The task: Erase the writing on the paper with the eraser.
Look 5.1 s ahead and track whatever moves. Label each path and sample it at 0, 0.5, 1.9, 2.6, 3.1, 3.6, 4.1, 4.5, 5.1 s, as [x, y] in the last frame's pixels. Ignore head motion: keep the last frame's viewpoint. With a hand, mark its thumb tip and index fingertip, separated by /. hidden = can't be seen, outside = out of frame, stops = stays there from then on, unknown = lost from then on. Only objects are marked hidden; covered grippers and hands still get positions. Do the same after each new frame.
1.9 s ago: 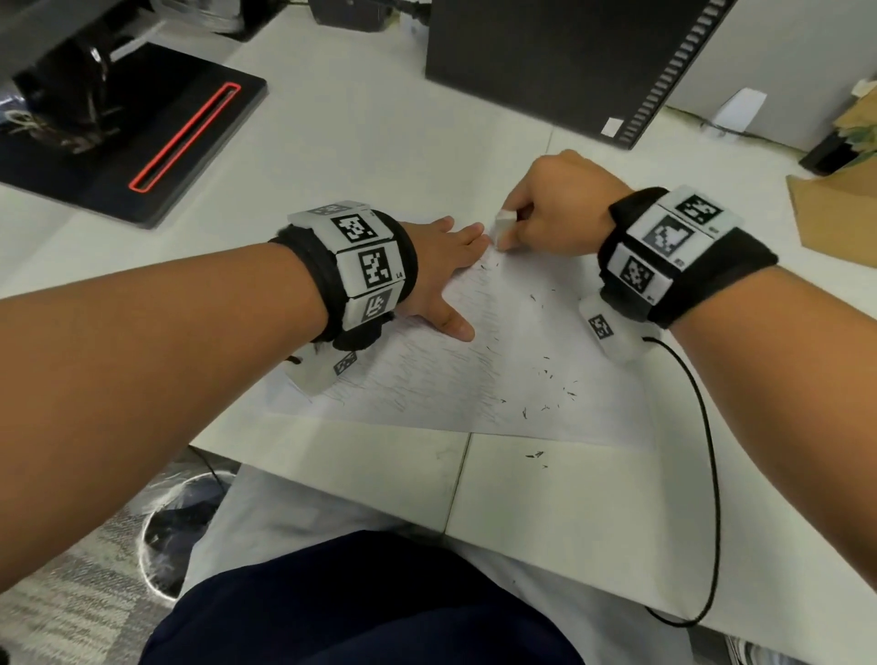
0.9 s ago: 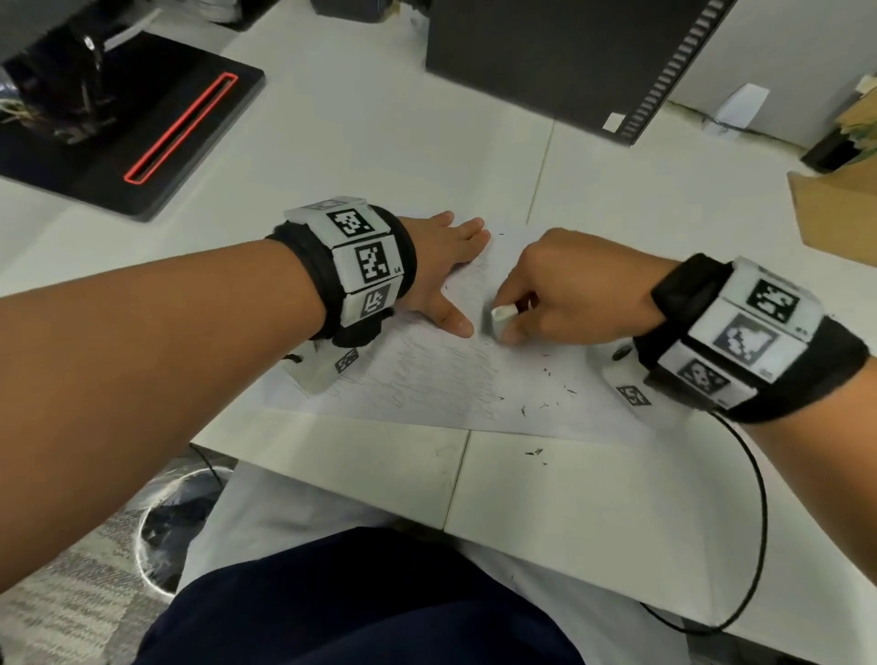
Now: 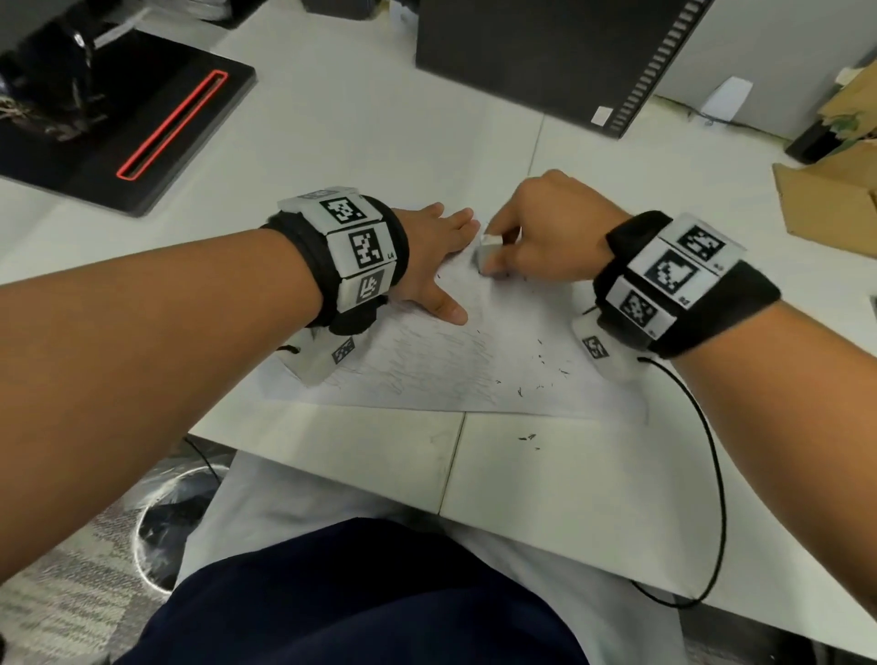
small white eraser: [489, 252] [494, 288] [489, 350] [498, 396] [497, 359] [495, 242] [491, 266] [482, 243] [482, 273]
left hand: [466, 320]/[475, 220] [462, 320]/[470, 218] [460, 315]/[467, 212] [461, 318]/[469, 216] [461, 332]/[465, 224] [466, 342]/[462, 228] [467, 337]/[463, 226] [467, 331]/[462, 224] [467, 330]/[465, 222]
right hand: [479, 264]/[499, 274] [482, 300]/[492, 304] [476, 356]/[489, 358] [489, 407]/[467, 404] [489, 370]/[493, 372] [488, 254]/[503, 259] [482, 278]/[484, 275] [475, 253]/[486, 254] [476, 283]/[494, 279]

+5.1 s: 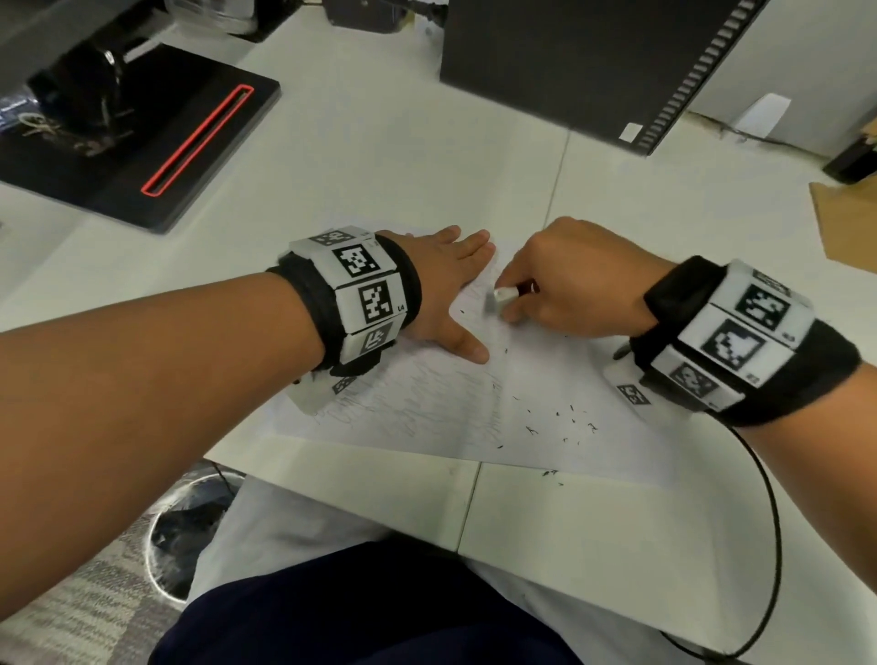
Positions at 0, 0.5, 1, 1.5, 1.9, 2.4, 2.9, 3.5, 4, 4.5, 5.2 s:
small white eraser: [506, 296] [507, 292] [506, 287] [513, 274] [523, 265] [516, 296] [505, 313] [500, 356] [505, 360] [507, 345] [509, 379]
left hand: [489, 355]/[488, 242] [489, 354]/[490, 242] [491, 353]/[491, 240] [491, 348]/[487, 235] [492, 344]/[488, 231] [488, 344]/[487, 230] [476, 346]/[486, 244] stops
right hand: [499, 307]/[517, 302] [500, 303]/[514, 304] [500, 296]/[520, 297] [507, 288]/[527, 295] [513, 281]/[532, 288] [506, 312]/[523, 320] [494, 321]/[508, 326] [489, 363]/[502, 367] [489, 367]/[500, 369] [495, 354]/[511, 351] [500, 389]/[509, 395]

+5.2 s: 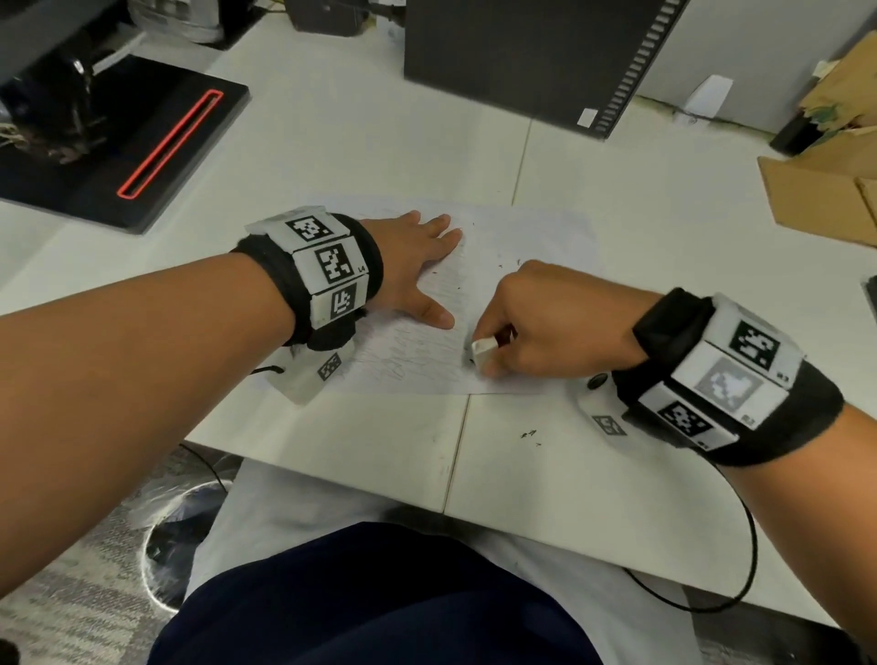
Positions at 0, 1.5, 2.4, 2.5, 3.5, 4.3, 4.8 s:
small white eraser: [484, 350] [466, 225] [460, 256] [461, 255] [461, 278] [470, 227] [470, 241]
right hand: [476, 359]/[485, 366] [459, 239]/[470, 237] [460, 270]/[483, 271] [462, 270]/[478, 271] [460, 288]/[486, 292] [471, 243]/[486, 245] [467, 255]/[486, 258]

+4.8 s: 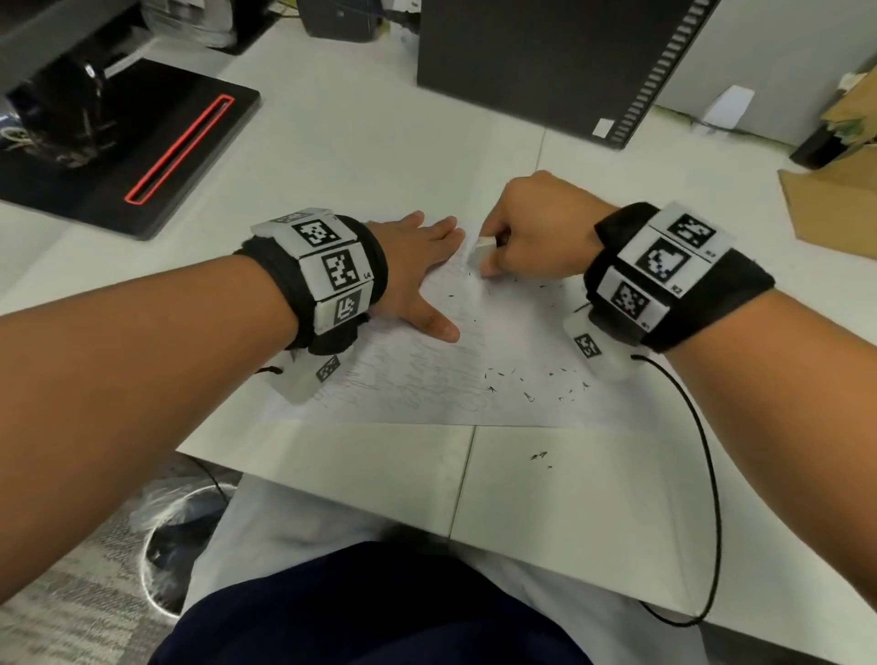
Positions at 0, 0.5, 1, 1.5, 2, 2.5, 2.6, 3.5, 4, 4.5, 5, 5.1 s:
small white eraser: [482, 252] [483, 268] [483, 335] [498, 395] [497, 372] [497, 374] [495, 350] [457, 225] [454, 206] [461, 199] [466, 208] [463, 226]
left hand: [458, 337]/[458, 230] [459, 336]/[457, 227] [456, 334]/[456, 227] [457, 331]/[453, 224] [457, 330]/[455, 223] [456, 331]/[456, 222] [456, 331]/[457, 222] [447, 334]/[440, 220] stops
right hand: [478, 267]/[498, 270] [470, 290]/[478, 278] [475, 347]/[499, 356] [487, 406]/[471, 404] [488, 383]/[479, 381] [488, 391]/[497, 399] [485, 372]/[485, 375] [453, 236]/[476, 247] [453, 208]/[480, 226] [453, 214]/[469, 225] [458, 223]/[477, 233] [459, 234]/[482, 246]

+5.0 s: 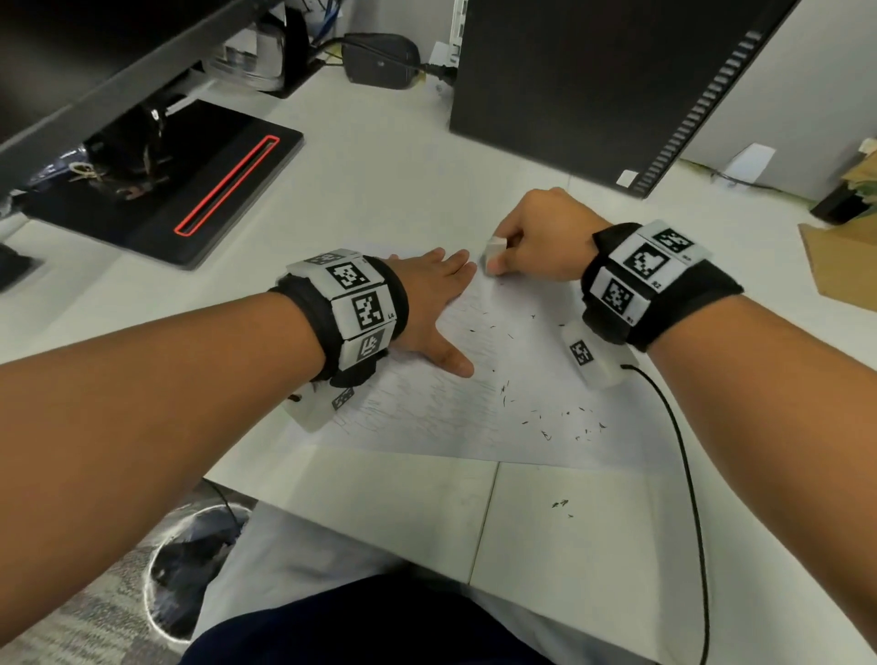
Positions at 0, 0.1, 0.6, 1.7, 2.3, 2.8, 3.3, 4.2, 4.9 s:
small white eraser: [495, 252] [491, 269] [497, 267] [495, 307] [494, 345] [493, 340] [501, 354] [514, 429] [502, 281]
right hand: [486, 266]/[505, 277] [486, 277]/[508, 290] [488, 281]/[508, 290] [487, 322]/[501, 326] [485, 353]/[503, 357] [488, 352]/[509, 354] [491, 364]/[499, 366] [505, 439]/[512, 451] [495, 290]/[499, 294]

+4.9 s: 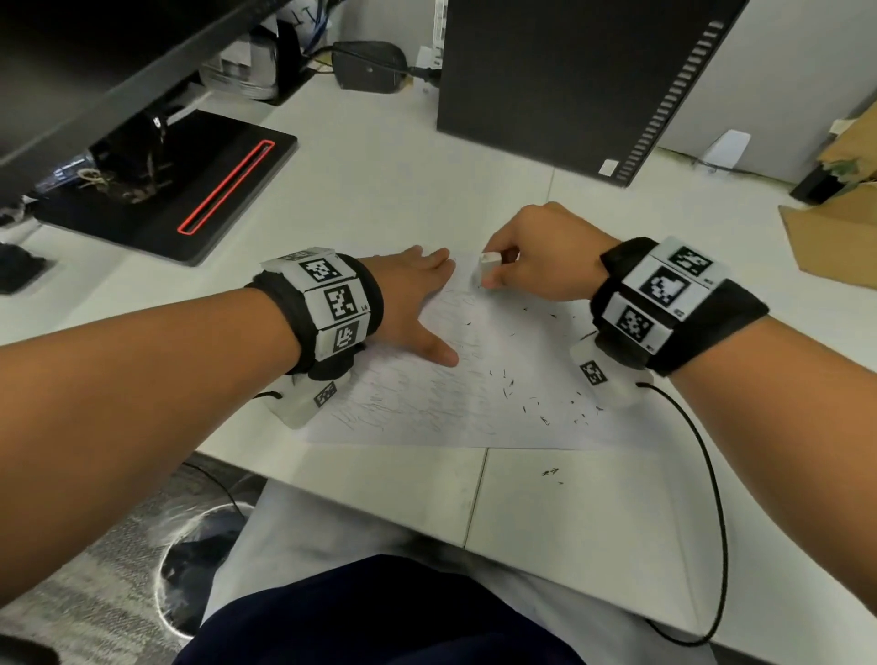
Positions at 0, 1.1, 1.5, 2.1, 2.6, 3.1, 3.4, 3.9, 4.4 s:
small white eraser: [489, 266] [472, 296] [471, 285] [483, 318] [481, 327] [482, 331] [481, 291] [479, 310] [482, 327]
right hand: [483, 275]/[487, 279] [464, 308]/[477, 315] [466, 296]/[480, 306] [476, 326]/[491, 334] [469, 335]/[487, 343] [471, 339]/[470, 337] [470, 306]/[482, 308] [471, 325]/[474, 325] [475, 340]/[482, 339]

